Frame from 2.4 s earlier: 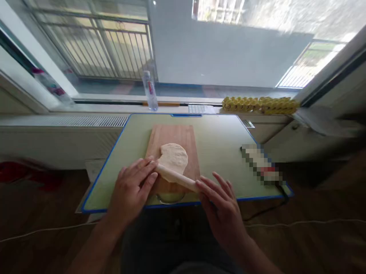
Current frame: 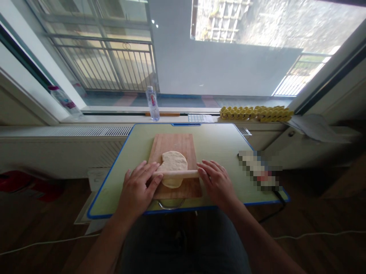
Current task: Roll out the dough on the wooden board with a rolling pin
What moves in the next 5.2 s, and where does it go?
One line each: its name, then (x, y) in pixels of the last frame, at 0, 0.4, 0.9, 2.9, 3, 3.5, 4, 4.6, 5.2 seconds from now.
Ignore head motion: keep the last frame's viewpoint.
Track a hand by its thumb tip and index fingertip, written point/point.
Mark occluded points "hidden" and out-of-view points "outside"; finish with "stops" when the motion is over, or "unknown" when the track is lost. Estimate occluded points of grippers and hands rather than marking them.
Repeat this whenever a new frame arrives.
wooden rolling pin: (177, 174) (177, 185) (178, 180) (191, 156) (189, 151) (190, 153) (199, 155) (196, 156) (200, 164)
flattened dough: (173, 167) (173, 167) (173, 167) (183, 161) (180, 161) (184, 161) stops
left hand: (160, 175)/(159, 165) (154, 197)/(155, 180) (162, 183)/(159, 168) (157, 142)/(151, 143) (152, 148)/(142, 148) (172, 138)/(169, 133) (189, 157)/(190, 150) (191, 145)/(188, 139) (189, 159)/(188, 151)
right hand: (201, 169)/(196, 164) (205, 196)/(200, 183) (204, 180)/(198, 173) (211, 166)/(210, 162) (207, 161)/(207, 157) (208, 162)/(208, 154) (218, 162)/(215, 152) (208, 150)/(210, 147) (211, 165)/(214, 154)

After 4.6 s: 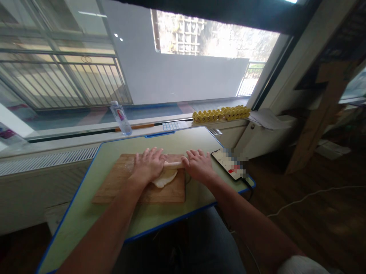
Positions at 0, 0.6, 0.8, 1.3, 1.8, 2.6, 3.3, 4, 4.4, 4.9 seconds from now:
wooden rolling pin: (173, 165) (177, 173) (178, 166) (177, 167) (178, 170) (178, 169) (177, 168) (178, 169) (179, 176) (179, 179)
left hand: (166, 155)/(163, 150) (165, 170)/(164, 161) (164, 163)/(163, 155) (166, 175)/(163, 162) (167, 185)/(164, 169) (170, 182)/(165, 166) (173, 179)/(166, 165) (169, 176)/(166, 166) (171, 194)/(168, 177) (166, 198)/(166, 180)
right hand: (183, 157)/(185, 153) (187, 171)/(190, 159) (185, 165)/(187, 155) (176, 167)/(176, 157) (179, 181)/(177, 166) (177, 177)/(176, 163) (175, 175)/(176, 161) (174, 180)/(176, 161) (180, 198)/(181, 173) (182, 197)/(181, 176)

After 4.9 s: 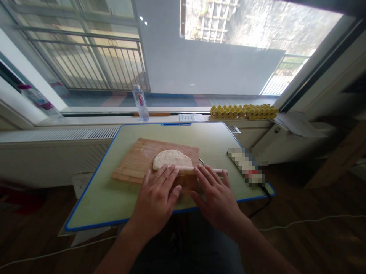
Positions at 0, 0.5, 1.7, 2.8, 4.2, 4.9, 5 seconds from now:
wooden rolling pin: (193, 171) (193, 167) (196, 160) (193, 163) (196, 163) (197, 159) (197, 165)
left hand: (179, 187)/(179, 170) (179, 176)/(179, 163) (186, 154)/(182, 146) (181, 177)/(176, 158) (183, 166)/(178, 153) (185, 160)/(180, 148) (184, 174)/(178, 155)
right hand: (193, 189)/(194, 169) (193, 178)/(192, 162) (190, 164)/(194, 151) (187, 180)/(192, 159) (186, 184)/(189, 162) (185, 173)/(190, 156) (184, 187)/(188, 166)

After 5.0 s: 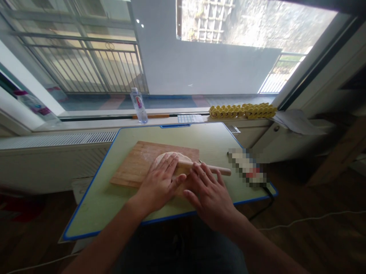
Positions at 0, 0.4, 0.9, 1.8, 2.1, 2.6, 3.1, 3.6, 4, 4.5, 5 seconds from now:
wooden rolling pin: (197, 167) (196, 158) (197, 168) (197, 169) (196, 165) (194, 163) (191, 160) (191, 160) (191, 167) (192, 164) (193, 173)
left hand: (184, 177)/(178, 157) (188, 150)/(181, 143) (184, 184)/(179, 162) (183, 189)/(177, 164) (182, 176)/(178, 158) (177, 144)/(177, 141) (177, 137)/(174, 133) (176, 137)/(173, 136) (178, 147)/(176, 142) (179, 143)/(177, 137) (180, 153)/(180, 144)
right hand: (185, 190)/(188, 168) (187, 163)/(191, 149) (189, 192)/(189, 172) (189, 197)/(189, 174) (194, 173)/(195, 159) (195, 169)/(191, 163) (190, 165)/(186, 161) (180, 164)/(186, 151) (179, 181)/(185, 160) (178, 175)/(186, 155) (178, 196)/(186, 167)

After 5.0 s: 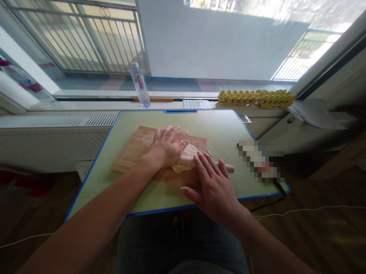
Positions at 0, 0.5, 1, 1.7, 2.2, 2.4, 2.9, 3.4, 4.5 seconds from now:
wooden rolling pin: (200, 164) (200, 164) (201, 160) (200, 163) (200, 158) (201, 168) (201, 162) (201, 167) (202, 175)
left hand: (186, 141)/(186, 132) (188, 142)/(186, 134) (190, 138)/(186, 130) (191, 144)/(188, 134) (192, 139)/(187, 130) (191, 154)/(189, 140) (192, 147)/(189, 134) (193, 154)/(190, 140) (191, 169)/(191, 153)
right hand: (182, 187)/(193, 157) (181, 189)/(194, 156) (181, 176)/(195, 148) (181, 186)/(194, 151) (180, 177)/(194, 144) (180, 202)/(195, 160) (181, 183)/(194, 150) (184, 191)/(195, 156) (183, 219)/(196, 173)

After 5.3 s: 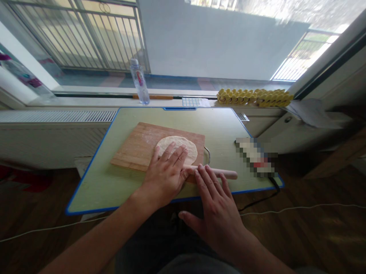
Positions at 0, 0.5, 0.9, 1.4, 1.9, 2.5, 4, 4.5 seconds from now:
wooden rolling pin: (200, 170) (200, 164) (200, 154) (201, 159) (200, 147) (201, 149) (202, 156) (202, 142)
left hand: (190, 170)/(189, 152) (191, 151)/(191, 138) (193, 137)/(192, 127) (193, 147)/(193, 135) (193, 122)/(189, 118) (192, 137)/(190, 127) (193, 145)/(193, 135) (196, 123)/(193, 118)
right hand: (182, 212)/(194, 171) (184, 186)/(195, 153) (188, 171)/(199, 147) (187, 193)/(199, 156) (184, 162)/(196, 140) (181, 175)/(195, 144) (183, 195)/(195, 154) (186, 152)/(198, 131)

